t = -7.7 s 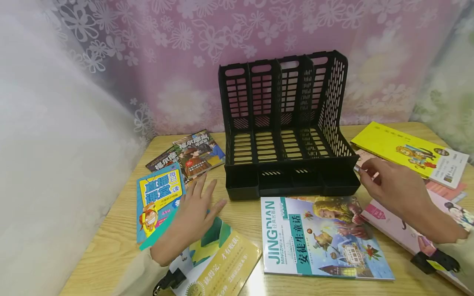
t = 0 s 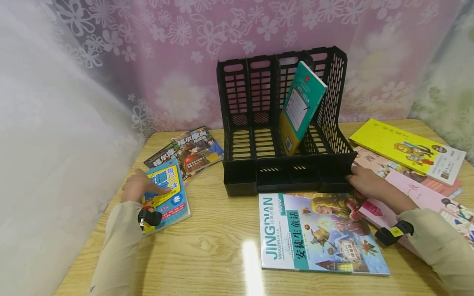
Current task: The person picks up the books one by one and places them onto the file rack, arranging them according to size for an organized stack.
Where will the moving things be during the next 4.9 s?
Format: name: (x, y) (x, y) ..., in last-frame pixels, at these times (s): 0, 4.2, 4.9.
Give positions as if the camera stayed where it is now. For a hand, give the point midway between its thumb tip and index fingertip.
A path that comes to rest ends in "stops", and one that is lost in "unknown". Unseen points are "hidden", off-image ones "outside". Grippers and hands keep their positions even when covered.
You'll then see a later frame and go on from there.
blue book with yellow title panel: (163, 197) (267, 102) (274, 96)
left hand: (160, 182) (267, 97) (280, 102)

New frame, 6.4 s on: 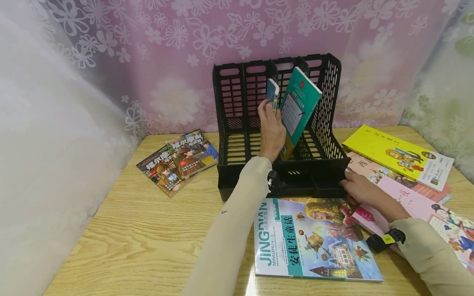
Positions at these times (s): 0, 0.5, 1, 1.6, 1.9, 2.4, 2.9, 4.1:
blue book with yellow title panel: (273, 99) (271, 111) (264, 111) (270, 108) (261, 109) (257, 109) (257, 114) (257, 114)
left hand: (282, 108) (274, 131) (270, 144) (269, 138) (269, 139) (268, 129) (258, 127) (191, 152)

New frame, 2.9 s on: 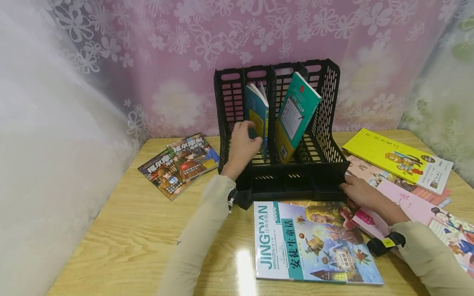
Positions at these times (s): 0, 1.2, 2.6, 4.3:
dark detective book with blue corner: (193, 156) (195, 153) (174, 140) (225, 110)
left hand: (259, 130) (193, 155) (181, 144) (227, 126)

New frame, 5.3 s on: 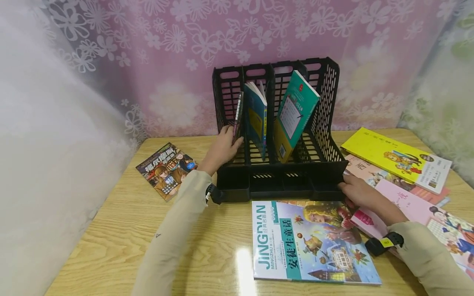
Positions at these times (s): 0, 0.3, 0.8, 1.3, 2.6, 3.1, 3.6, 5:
left hand: (243, 132) (244, 132) (240, 129) (243, 124) (204, 123) (179, 163) (170, 167) (162, 156)

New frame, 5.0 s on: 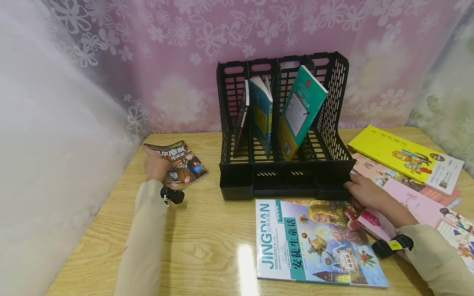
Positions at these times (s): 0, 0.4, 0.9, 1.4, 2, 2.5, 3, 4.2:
dark detective book with brown cover: (176, 164) (174, 160) (171, 147) (173, 129) (181, 119) (193, 114) (209, 109) (231, 105)
left hand: (164, 153) (170, 154) (169, 137) (171, 118) (183, 109) (195, 108) (208, 100) (233, 105)

